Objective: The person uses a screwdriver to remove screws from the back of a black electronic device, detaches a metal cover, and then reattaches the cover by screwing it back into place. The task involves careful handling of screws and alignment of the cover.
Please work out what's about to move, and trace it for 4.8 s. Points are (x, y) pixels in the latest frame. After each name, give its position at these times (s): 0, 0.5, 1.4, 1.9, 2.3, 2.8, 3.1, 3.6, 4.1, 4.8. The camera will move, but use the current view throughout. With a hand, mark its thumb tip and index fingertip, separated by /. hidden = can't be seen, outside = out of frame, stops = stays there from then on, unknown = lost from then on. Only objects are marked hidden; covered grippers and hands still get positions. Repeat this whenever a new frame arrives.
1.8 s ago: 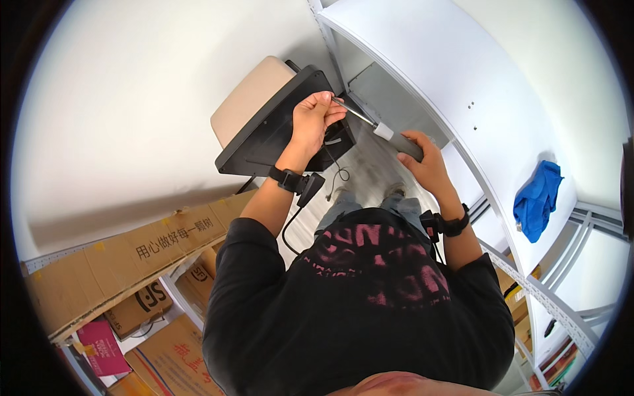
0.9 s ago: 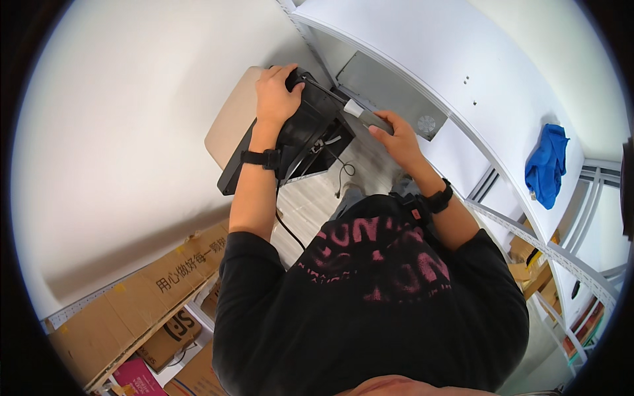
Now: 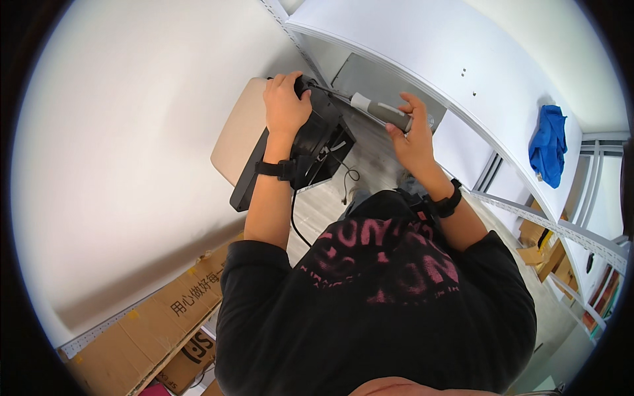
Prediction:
gray and white screwdriver: (364, 103) (359, 109) (360, 105) (438, 102) (505, 138) (500, 136) (474, 121) (438, 122) (393, 155) (372, 145)
small screw: (474, 94) (474, 94) (474, 94) (474, 94) (474, 94) (467, 85) (441, 76) (387, 98) (350, 139) (340, 120)
left hand: (305, 91)/(300, 73) (306, 90)/(300, 74) (304, 91)/(298, 74) (313, 83)/(306, 65) (460, 102)/(462, 91) (462, 85)/(462, 87) (428, 76)/(435, 78) (380, 100)/(384, 101) (347, 142)/(351, 142) (336, 126)/(338, 123)
right hand: (389, 117)/(403, 94) (385, 123)/(397, 100) (394, 105)/(385, 110) (469, 117)/(452, 124) (512, 161)/(506, 152) (510, 153)/(504, 141) (488, 138)/(480, 123) (457, 137)/(450, 121) (406, 168)/(406, 154) (380, 158)/(383, 147)

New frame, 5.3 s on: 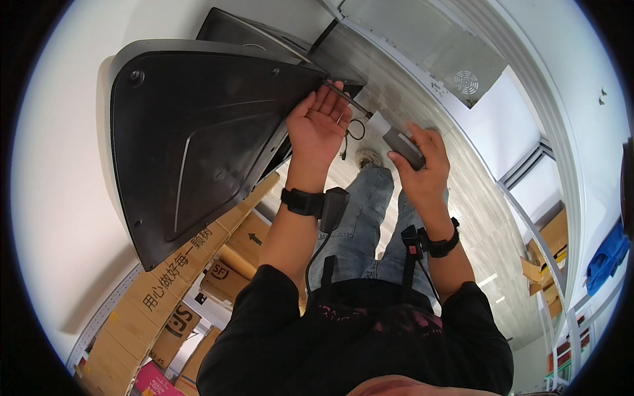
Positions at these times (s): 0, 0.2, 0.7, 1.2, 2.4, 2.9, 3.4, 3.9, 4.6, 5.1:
gray and white screwdriver: (380, 125) (382, 122) (384, 120) (381, 122) (380, 126) (397, 128) (518, 182) (595, 210) (575, 179) (402, 241)
small screw: (601, 102) (601, 102) (601, 102) (601, 102) (601, 102) (601, 102) (601, 102) (589, 82) (580, 39) (273, 219)
left hand: (311, 94)/(327, 83) (311, 93)/(328, 83) (313, 92)/(328, 83) (327, 85)/(338, 78) (338, 87)/(352, 89) (339, 87)/(348, 80) (529, 100)/(528, 89) (584, 85)/(581, 75) (540, 7)/(562, 29) (265, 206)/(281, 204)
right hand: (395, 151)/(408, 126) (403, 146)/(419, 128) (412, 148)/(430, 127) (415, 152)/(430, 132) (418, 151)/(418, 136) (444, 147)/(420, 142) (521, 228)/(515, 200) (589, 253)/(584, 228) (578, 234)/(579, 196) (426, 277)/(433, 242)

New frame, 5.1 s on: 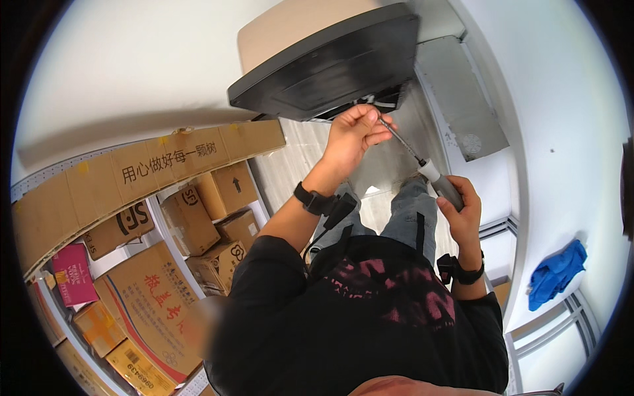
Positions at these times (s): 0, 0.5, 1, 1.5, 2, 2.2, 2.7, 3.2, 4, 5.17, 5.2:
gray and white screwdriver: (429, 171) (330, 176) (327, 160) (326, 158) (331, 155) (326, 155) (329, 154) (331, 154) (326, 155) (515, 234) (518, 233)
small screw: (377, 116) (308, 132) (310, 119) hidden hidden hidden hidden hidden hidden hidden hidden
left hand: (371, 110)/(379, 115) (304, 130)/(312, 132) (309, 121)/(315, 122) (304, 119)/(299, 109) (306, 119)/(299, 109) (305, 118)/(299, 107) (305, 119)/(299, 108) (305, 119)/(299, 107) (305, 118)/(301, 107) (537, 147)/(541, 138) (540, 145)/(543, 136)
right hand: (437, 199)/(445, 180) (331, 196)/(341, 183) (327, 179)/(337, 169) (326, 179)/(334, 166) (334, 180)/(350, 171) (331, 178)/(347, 170) (334, 177)/(352, 172) (335, 178)/(348, 171) (346, 173)/(336, 171) (501, 258)/(506, 251) (504, 257)/(509, 250)

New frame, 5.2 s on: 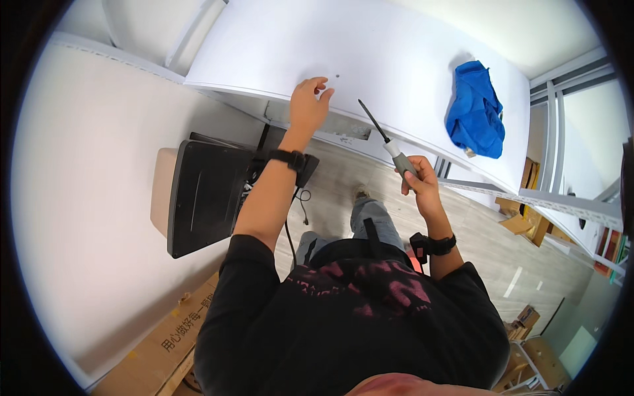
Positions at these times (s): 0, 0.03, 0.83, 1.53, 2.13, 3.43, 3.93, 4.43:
gray and white screwdriver: (392, 148) (394, 144) (343, 143) (263, 227) (251, 247) (244, 247) (238, 249) (243, 245)
small screw: (338, 75) (338, 75) (283, 115) (226, 224) (216, 237) hidden hidden hidden
left hand: (330, 90)/(326, 82) (333, 85)/(329, 78) (276, 118)/(282, 117) (227, 223)/(231, 222) (218, 237)/(222, 235) (220, 233)/(209, 231) stops
right hand: (405, 172)/(405, 163) (407, 169)/(406, 160) (368, 158)/(362, 143) (287, 235)/(275, 224) (264, 257)/(263, 245) (259, 258)/(262, 246) (253, 256)/(258, 241) (256, 252)/(264, 237)

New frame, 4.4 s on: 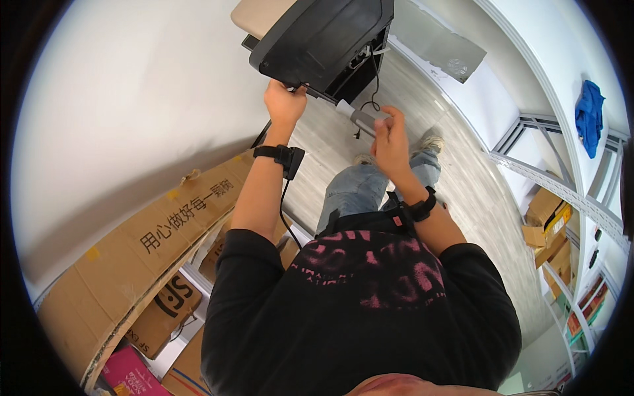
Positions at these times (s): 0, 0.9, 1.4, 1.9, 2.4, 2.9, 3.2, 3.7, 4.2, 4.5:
gray and white screwdriver: (347, 109) (384, 119) (438, 102) (409, 66) (405, 83) (405, 92) (405, 92) (405, 92) (405, 91) (409, 87)
left hand: (303, 86)/(291, 79) (305, 83)/(288, 74) (382, 116)/(382, 113) (411, 72)/(408, 65) (412, 82)/(409, 83) (411, 92)/(410, 92) (411, 92)/(410, 93) (411, 92)/(410, 92) (412, 91)/(410, 92) (415, 87)/(414, 88)
right hand: (369, 124)/(381, 110) (413, 128)/(403, 132) (451, 117)/(445, 112) (418, 82)/(417, 76) (438, 89)/(437, 88) (437, 77)/(439, 74) (433, 72)/(435, 72) (440, 71)/(442, 70) (463, 89)/(462, 89) (476, 87)/(474, 84)

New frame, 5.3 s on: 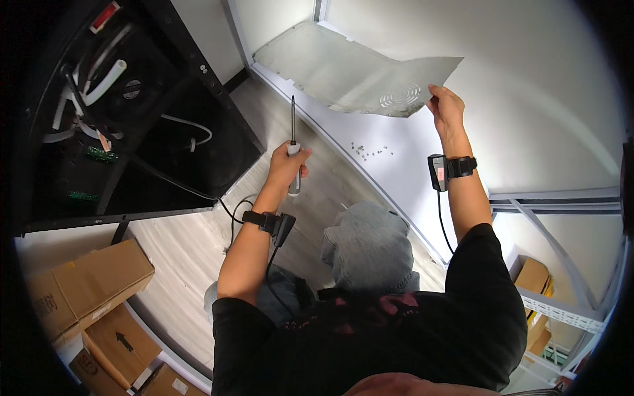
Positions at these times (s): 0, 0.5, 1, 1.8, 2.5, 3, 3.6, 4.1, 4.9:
gray and white screwdriver: (293, 148) (351, 104) (356, 90) (397, 95) (318, 137) (353, 171) (364, 199) (138, 206) (115, 241)
gray metal cover with vent: (352, 75) (353, 61) (341, 66) (367, 73) (387, 66) (395, 70) (370, 70) (343, 58) (280, 109)
black power cord: (213, 198) (213, 198) (213, 198) (213, 198) (213, 198) (213, 198) (213, 198) (187, 130) (177, 159)
left hand: (310, 151)/(304, 153) (368, 106)/(355, 95) (368, 92)/(360, 93) (408, 100)/(400, 94) (324, 138)/(317, 117) (356, 174)/(356, 147) (375, 204)/(381, 185) (147, 181)/(141, 170) (117, 226)/(125, 227)
right hand: (430, 86)/(431, 88) (431, 52)/(431, 55) (450, 107)/(447, 103) (411, 84)/(414, 84) (483, 57)/(483, 53) (521, 35)/(515, 33) (529, 46)/(525, 40) (538, 50)/(534, 41) (423, 10)/(421, 2)

